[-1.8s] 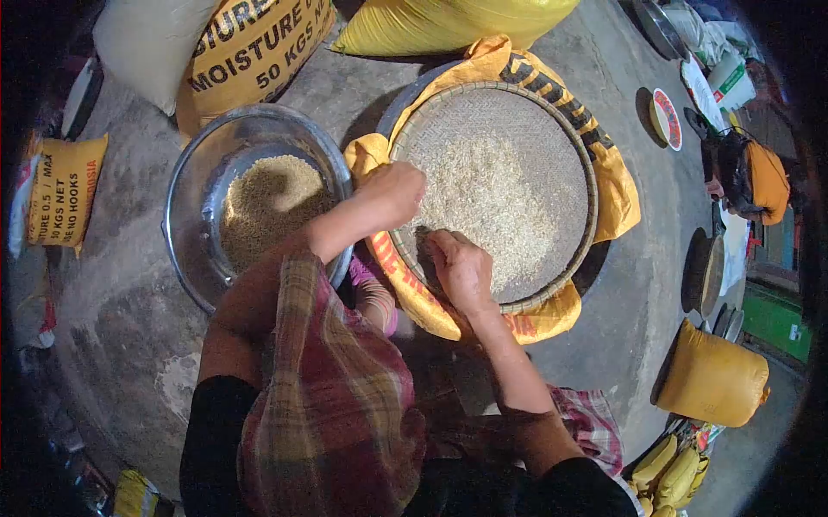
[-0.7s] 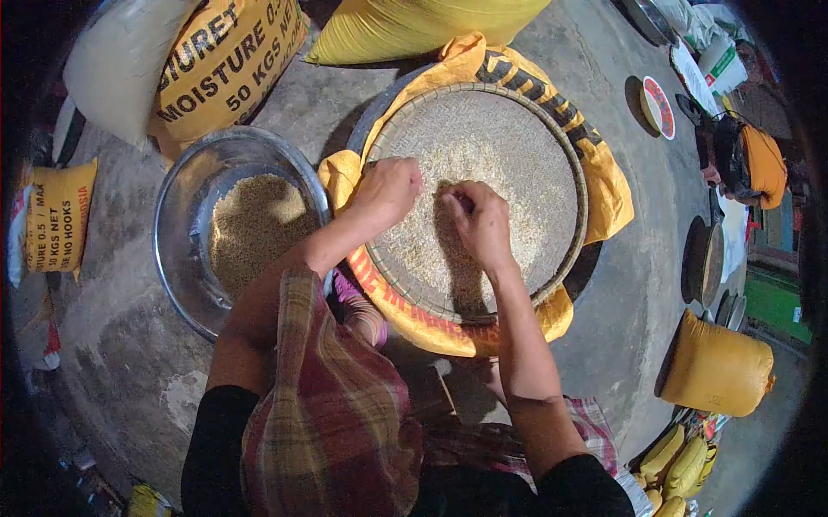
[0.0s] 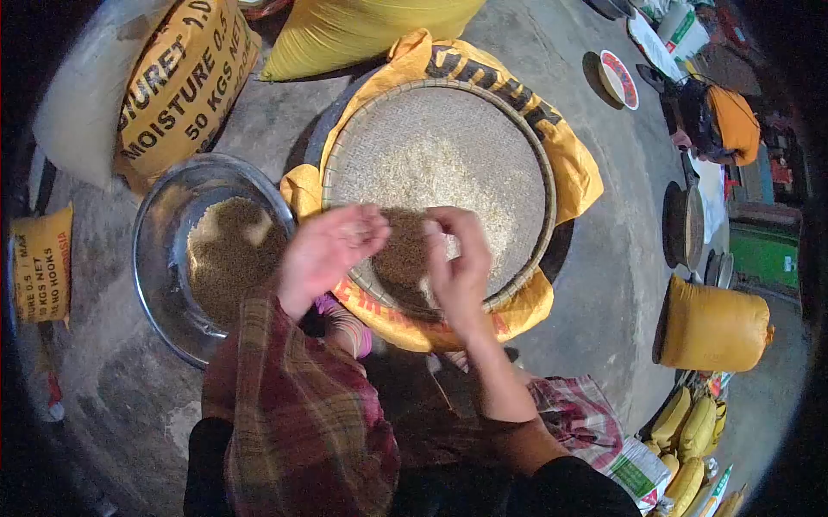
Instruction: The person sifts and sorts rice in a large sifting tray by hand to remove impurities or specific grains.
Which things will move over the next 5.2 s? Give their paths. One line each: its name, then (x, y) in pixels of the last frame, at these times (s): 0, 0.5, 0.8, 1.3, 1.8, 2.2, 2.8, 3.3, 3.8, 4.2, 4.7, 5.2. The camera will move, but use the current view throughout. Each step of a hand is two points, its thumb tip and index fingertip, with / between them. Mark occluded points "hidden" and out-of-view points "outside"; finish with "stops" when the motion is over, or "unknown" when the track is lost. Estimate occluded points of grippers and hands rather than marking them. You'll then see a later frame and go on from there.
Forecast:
left hand: (344, 203)/(373, 206) (271, 240)/(260, 219) (318, 226)/(311, 191) (383, 268)/(381, 259) (378, 229)/(383, 218) (421, 172)/(427, 157) (442, 162)/(441, 157) (408, 209)/(403, 203) (380, 217)/(370, 214) (371, 237)/(368, 230) (372, 162)/(373, 161) (369, 153)/(370, 150)
right hand: (432, 227)/(434, 216) (484, 228)/(483, 233) (483, 214)/(480, 207) (482, 240)/(484, 240) (471, 176)/(479, 175) (463, 154)/(461, 151) (471, 174)/(473, 174) (440, 159)/(446, 158) (424, 160)/(426, 162) (371, 160)/(375, 154) (414, 160)/(416, 156) (392, 163)/(391, 155)

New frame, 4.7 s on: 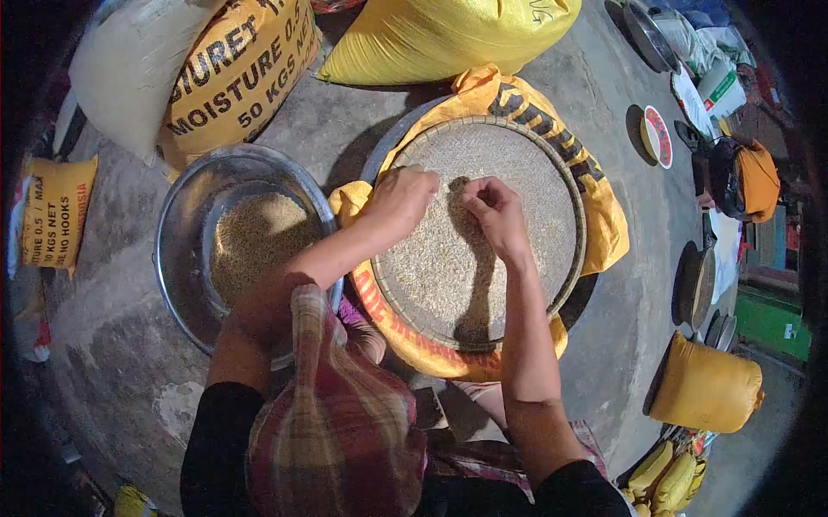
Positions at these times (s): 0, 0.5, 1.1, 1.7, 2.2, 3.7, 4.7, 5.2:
left hand: (426, 191)/(427, 190) (424, 181)/(424, 177) (427, 197)/(434, 201) (419, 214)/(412, 212) (421, 234)/(437, 234) (393, 227)/(395, 221) (395, 251)/(415, 260) (337, 242)/(335, 228)
right hand: (466, 196)/(468, 193) (444, 195)/(445, 187) (475, 212)/(473, 206) (436, 204)/(435, 196) (437, 250)/(439, 241) (406, 289)/(399, 268) (434, 263)/(432, 252) (429, 233)/(430, 223)

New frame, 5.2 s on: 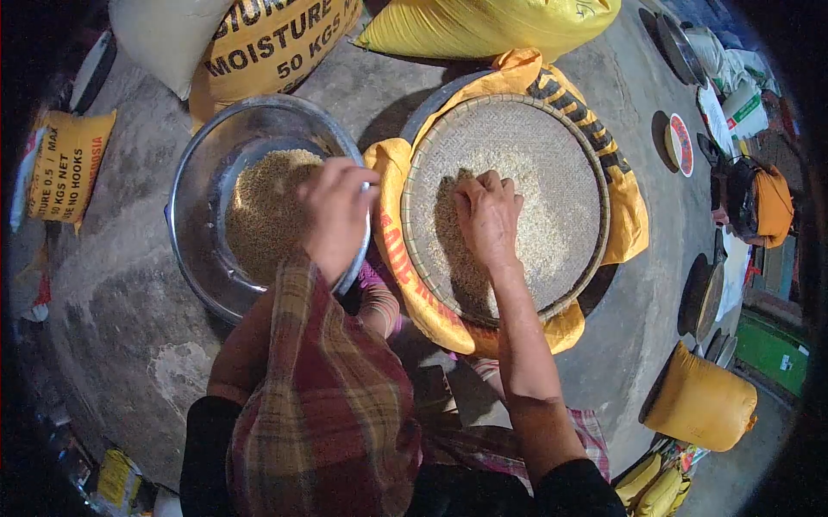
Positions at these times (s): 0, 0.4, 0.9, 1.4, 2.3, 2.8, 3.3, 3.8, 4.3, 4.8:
left hand: (372, 194)/(372, 180) (426, 208)/(425, 197) (428, 194)/(435, 188) (429, 211)/(433, 203) (462, 171)/(475, 180) (497, 168)/(488, 164) (485, 172)/(470, 169) (493, 177)/(473, 177) (484, 175)/(465, 180) (476, 208)/(480, 215)
right hand: (462, 199)/(464, 190) (525, 224)/(522, 227) (490, 208)/(489, 200) (503, 197)/(502, 200) (540, 183)/(540, 184) (551, 188)/(554, 191) (504, 166)/(506, 160) (559, 186)/(554, 188) (523, 182)/(525, 178) (534, 223)/(534, 221)

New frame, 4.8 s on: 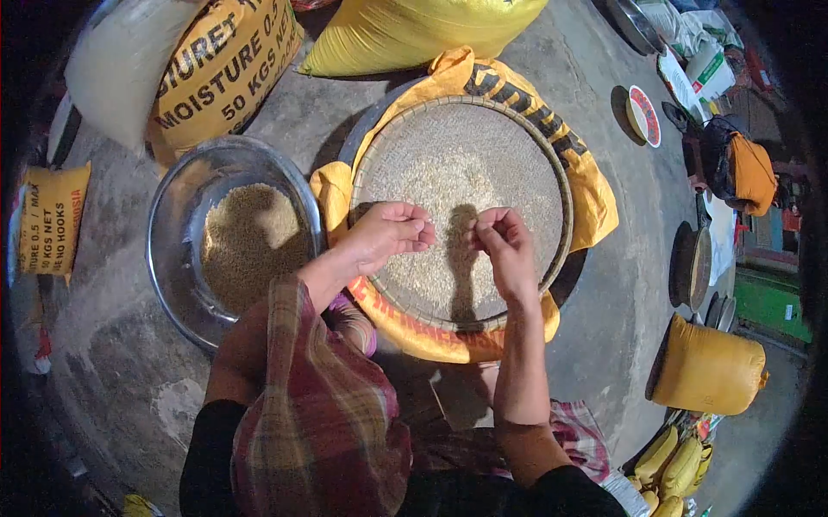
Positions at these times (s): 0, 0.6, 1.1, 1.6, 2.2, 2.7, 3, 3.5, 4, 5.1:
left hand: (420, 217)/(426, 223) (277, 221)/(287, 212) (283, 237)/(269, 212) (393, 259)/(402, 228) (415, 212)/(422, 196) (446, 237)/(458, 219) (407, 213)/(413, 195) (451, 193)/(453, 187) (448, 194)/(451, 189) (433, 176)/(424, 179)
right hand: (481, 222)/(482, 220) (481, 207)/(486, 198) (463, 225)/(460, 206) (526, 233)/(533, 237) (519, 218)/(519, 212) (478, 231)/(476, 220) (529, 246)/(531, 240) (475, 203)/(477, 200) (492, 227)/(490, 227) (466, 206)/(468, 207)

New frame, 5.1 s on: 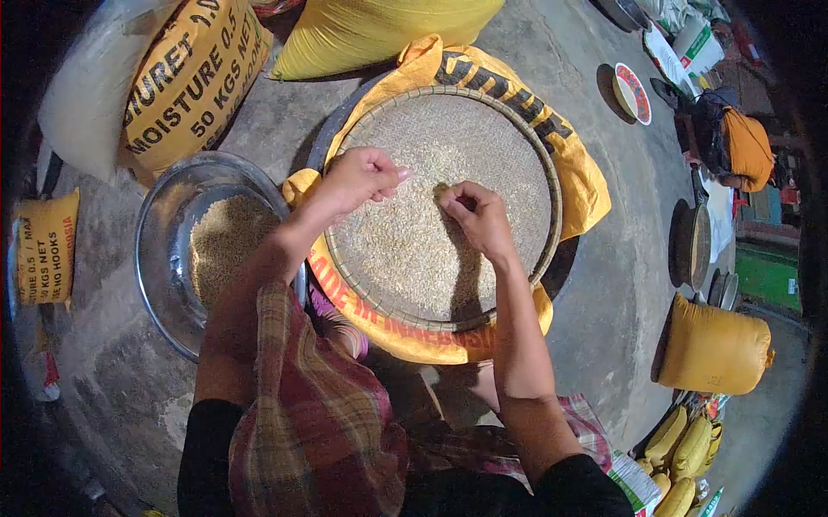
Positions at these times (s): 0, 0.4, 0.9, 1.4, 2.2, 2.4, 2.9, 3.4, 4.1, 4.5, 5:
left hand: (405, 174)/(396, 178) (415, 166)/(406, 163) (401, 149)/(400, 146) (395, 168)/(398, 168) (406, 194)/(397, 193) (402, 189)/(393, 196) (389, 198)/(390, 200) (381, 203)/(384, 200) (370, 235)/(359, 227) (373, 224)/(368, 219) (350, 200)/(359, 205)
right hand: (445, 201)/(447, 202) (477, 184)/(475, 185) (448, 171)/(453, 167) (448, 186)/(450, 185) (479, 206)/(476, 210) (471, 202)/(470, 200) (463, 194)/(466, 196) (480, 213)/(480, 218) (420, 253)/(420, 246) (415, 253)/(416, 248) (381, 278)/(381, 271)

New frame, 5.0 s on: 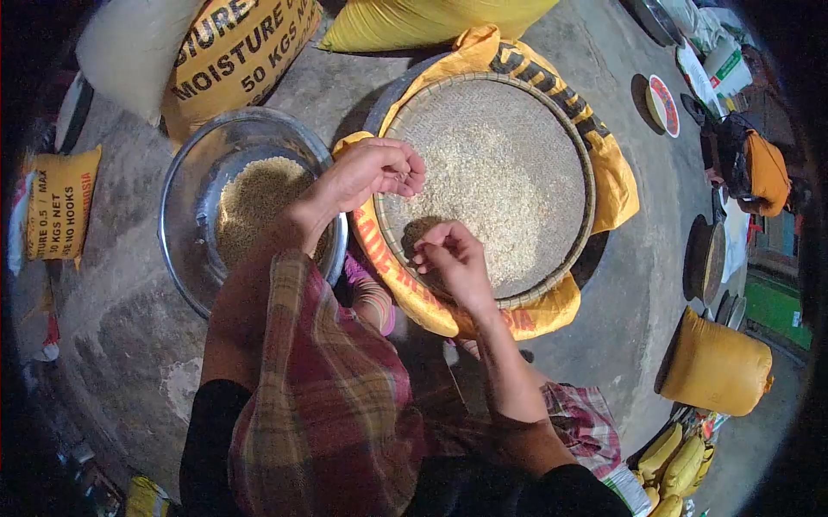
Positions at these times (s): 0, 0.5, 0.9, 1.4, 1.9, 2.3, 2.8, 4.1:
left hand: (409, 164)/(417, 170) (420, 196)/(415, 196) (433, 195)/(449, 210) (304, 205)/(298, 194) (351, 194)/(348, 159) (379, 199)/(377, 188) (531, 238)/(519, 213) (532, 211)/(534, 215)
right hand: (427, 245)/(428, 239) (419, 241)/(421, 231) (437, 238)/(435, 214) (549, 203)/(554, 198) (549, 201)/(551, 203) (603, 230)/(600, 233) (605, 238)/(605, 236) (553, 232)/(558, 223)

